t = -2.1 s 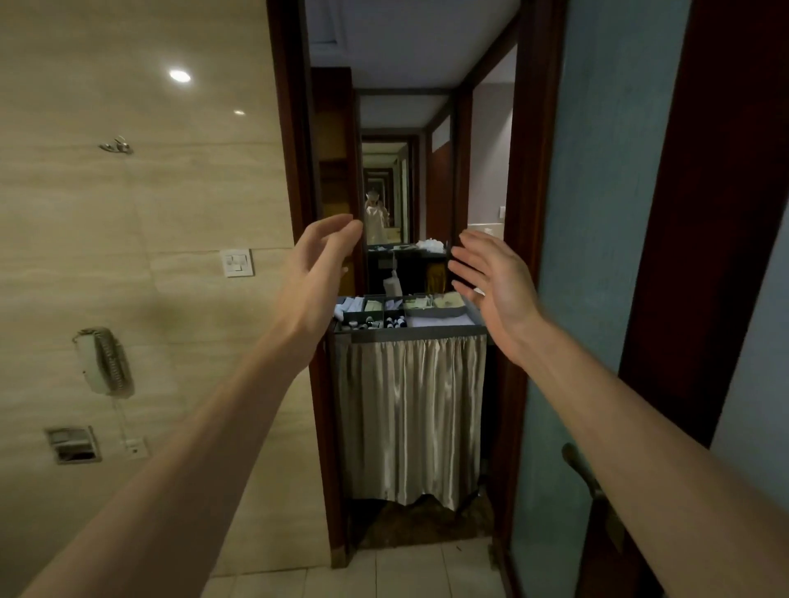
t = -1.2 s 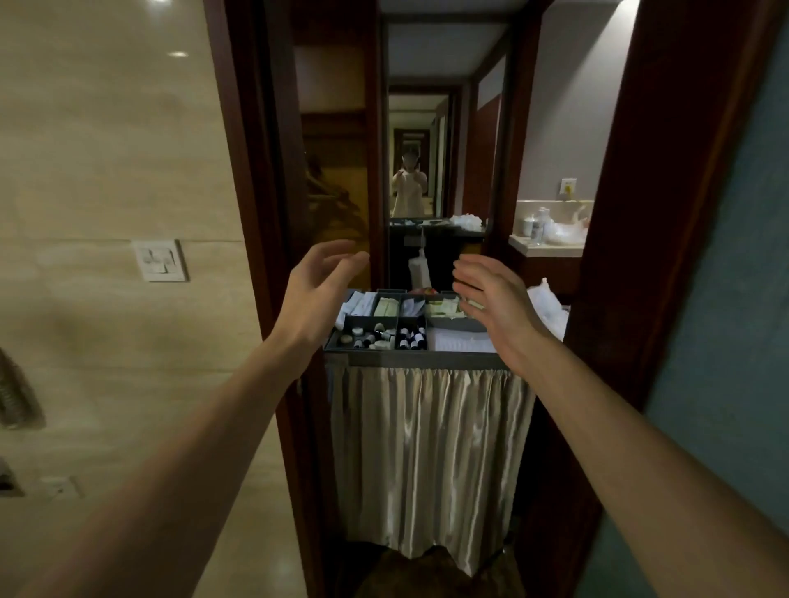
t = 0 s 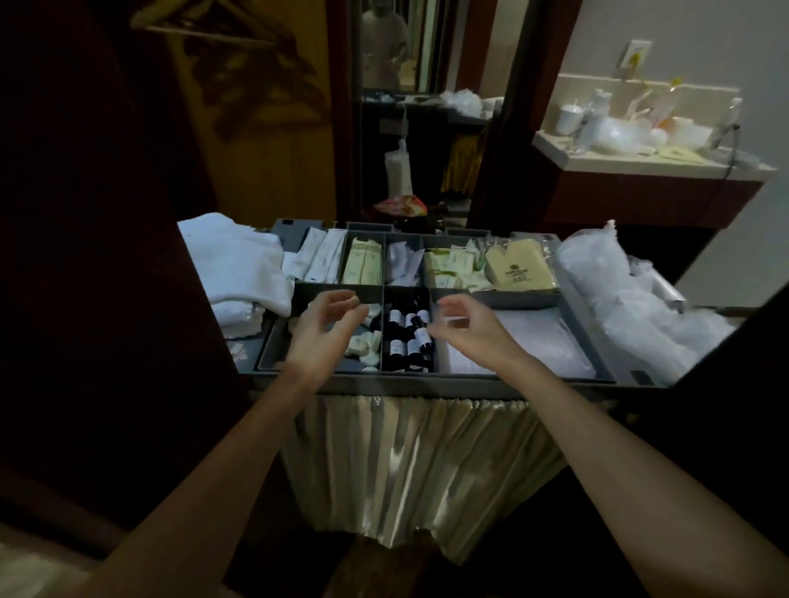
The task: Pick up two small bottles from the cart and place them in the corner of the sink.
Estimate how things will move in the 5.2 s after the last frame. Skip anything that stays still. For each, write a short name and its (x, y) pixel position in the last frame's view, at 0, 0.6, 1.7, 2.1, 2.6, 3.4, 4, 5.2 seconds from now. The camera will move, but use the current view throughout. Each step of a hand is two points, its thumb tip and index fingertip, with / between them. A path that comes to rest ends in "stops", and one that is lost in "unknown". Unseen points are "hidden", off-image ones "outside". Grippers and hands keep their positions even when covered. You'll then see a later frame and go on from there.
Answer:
small dark bottle with beige label: hidden (344, 319) (344, 319) (343, 315) (357, 307) (426, 349) outside hidden
small dark bottle with white label: (423, 338) (423, 338) (396, 312) (403, 312) (404, 307) (499, 370) outside hidden
left hand: (364, 307)/(359, 295) (382, 326)/(371, 316) (344, 317)/(328, 318) (344, 320)/(333, 325) (361, 308)/(359, 312) (433, 357)/(428, 354) outside unknown
right hand: (426, 324)/(436, 302) (426, 353)/(418, 309) (393, 330)/(397, 290) (396, 332)/(401, 290) (396, 330)/(406, 285) (473, 387)/(512, 342) outside unknown

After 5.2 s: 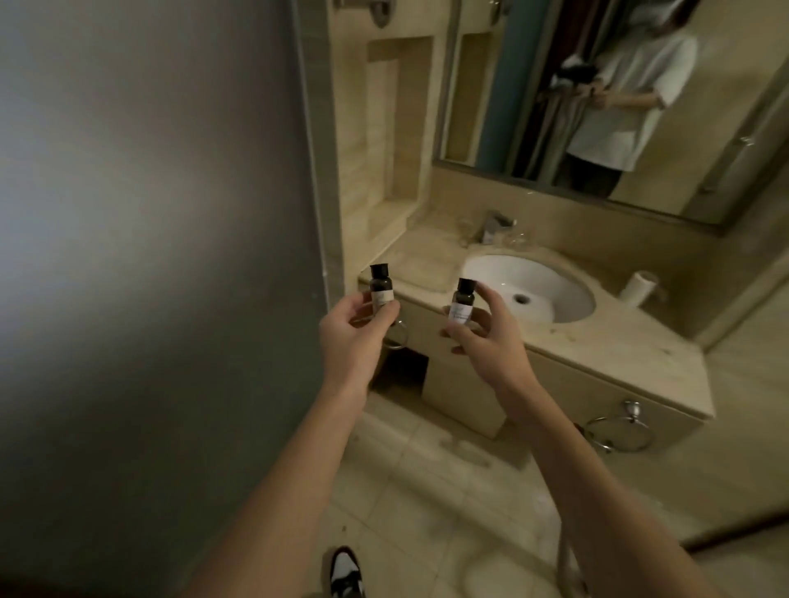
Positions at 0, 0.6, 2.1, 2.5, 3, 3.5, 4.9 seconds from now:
small dark bottle with beige label: (382, 291) (411, 224) (436, 173) (436, 185) (434, 195) stops
small dark bottle with white label: (461, 306) (464, 230) (454, 180) (452, 186) (448, 193) stops
left hand: (398, 305)/(386, 295) (415, 228)/(408, 224) (441, 175)/(436, 175) (441, 188)/(438, 187) (436, 202)/(434, 195) (436, 201)/(433, 198) (433, 200)/(429, 200)
right hand: (446, 321)/(468, 278) (454, 245)/(467, 232) (448, 190)/(450, 191) (447, 194)/(449, 194) (443, 201)/(447, 200) stops

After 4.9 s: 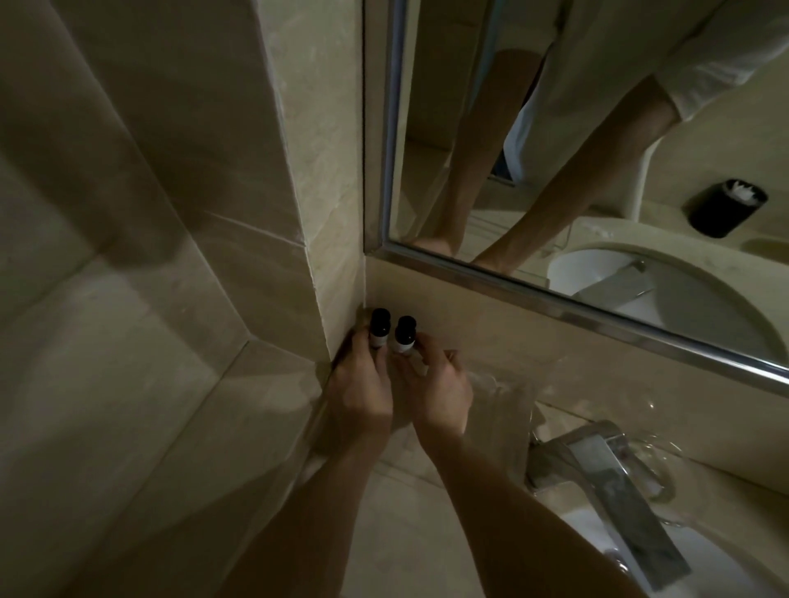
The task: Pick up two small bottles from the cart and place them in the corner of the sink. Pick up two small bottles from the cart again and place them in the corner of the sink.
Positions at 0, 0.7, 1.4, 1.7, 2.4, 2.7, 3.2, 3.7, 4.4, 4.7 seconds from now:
left hand: (381, 342)/(368, 334) (387, 346)/(368, 332) (412, 400)/(402, 375) outside/(758, 529) unknown
right hand: (399, 350)/(414, 335) (401, 349)/(412, 331) (524, 419)/(535, 386) outside unknown

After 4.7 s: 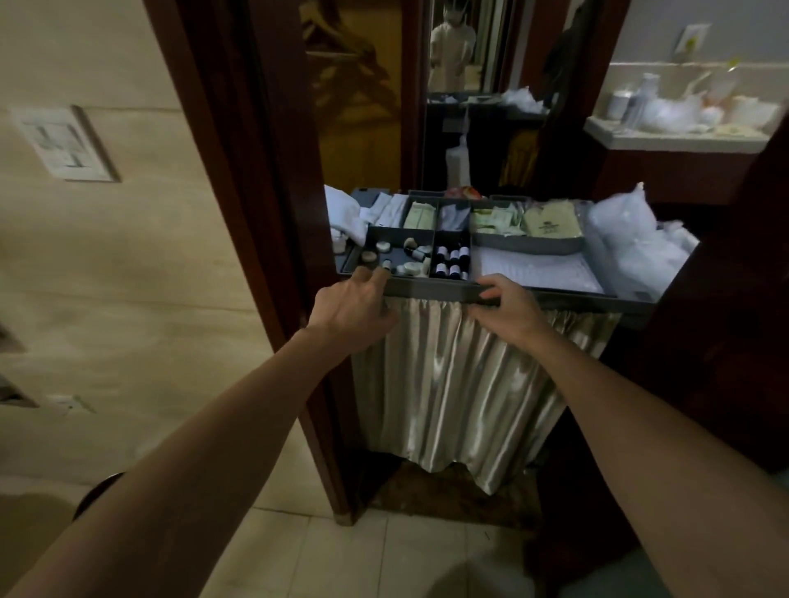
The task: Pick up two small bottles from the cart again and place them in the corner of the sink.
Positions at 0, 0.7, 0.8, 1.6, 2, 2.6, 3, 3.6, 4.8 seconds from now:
small dark bottle with beige label: (386, 265) (386, 265) (386, 265) (386, 265) (387, 264) (387, 253) (390, 230) (444, 255) outside
small dark bottle with white label: hidden (445, 256) (445, 256) (445, 256) (439, 240) (429, 230) (433, 223) (457, 233) outside
left hand: (396, 303)/(388, 272) (398, 262)/(385, 251) (400, 264)/(387, 254) (393, 269)/(378, 264) (394, 269)/(378, 268) (397, 250)/(384, 257) (403, 225)/(397, 235) (443, 245)/(437, 249) outside
right hand: (470, 309)/(477, 282) (448, 260)/(456, 254) (447, 261)/(454, 256) (435, 265)/(449, 254) (435, 253)/(449, 261) (428, 251)/(433, 251) (431, 243)/(434, 242) (456, 256)/(462, 254) outside

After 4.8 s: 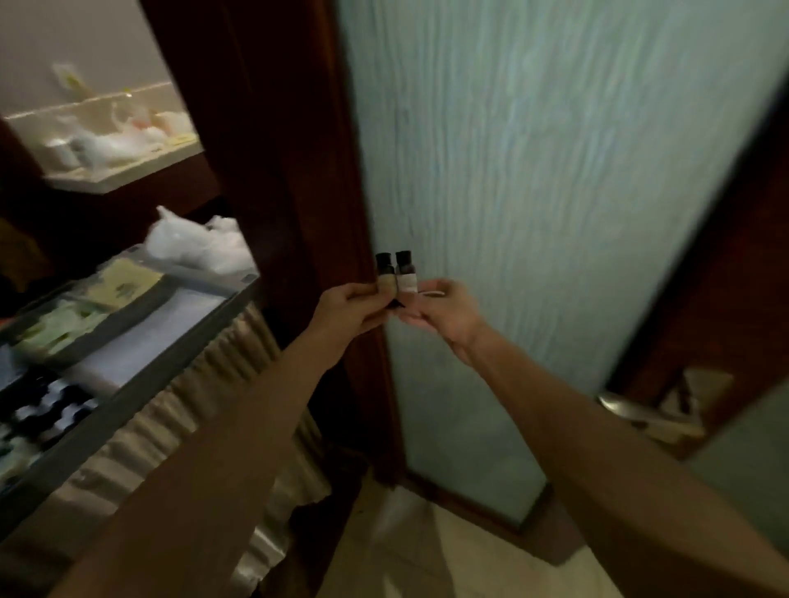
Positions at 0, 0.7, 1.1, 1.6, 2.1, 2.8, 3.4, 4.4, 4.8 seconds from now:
small dark bottle with beige label: (386, 279) outside outside hidden hidden hidden outside outside outside
small dark bottle with white label: (407, 277) outside hidden hidden hidden hidden hidden outside outside
left hand: (391, 294)/(386, 294) outside outside unknown
right hand: (398, 298)/(404, 297) outside unknown

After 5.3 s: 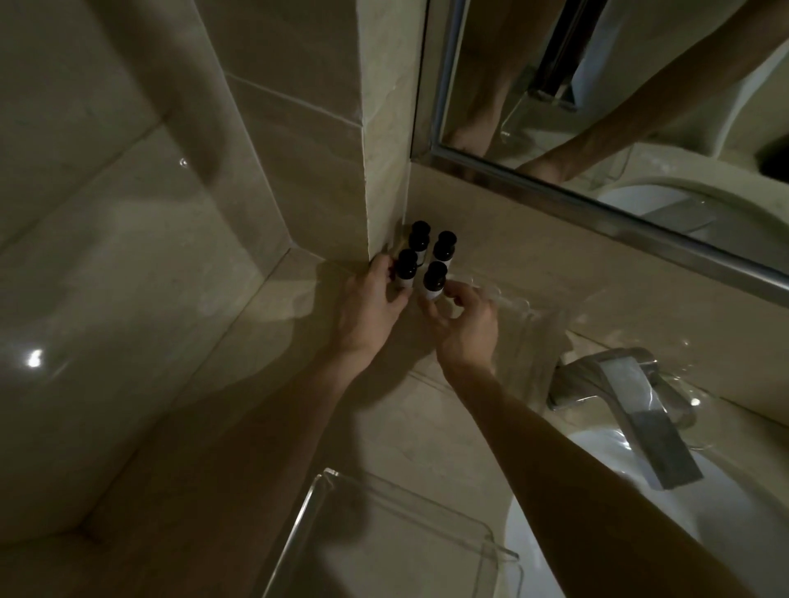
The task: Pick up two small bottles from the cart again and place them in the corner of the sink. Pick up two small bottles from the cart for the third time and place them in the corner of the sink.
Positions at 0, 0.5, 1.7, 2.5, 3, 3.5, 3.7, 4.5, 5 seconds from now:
left hand: (411, 286)/(396, 272) (411, 288)/(397, 273) (629, 329)/(571, 274) unknown
right hand: (424, 297)/(440, 285) (423, 296)/(438, 289) (608, 356)/(629, 327) unknown

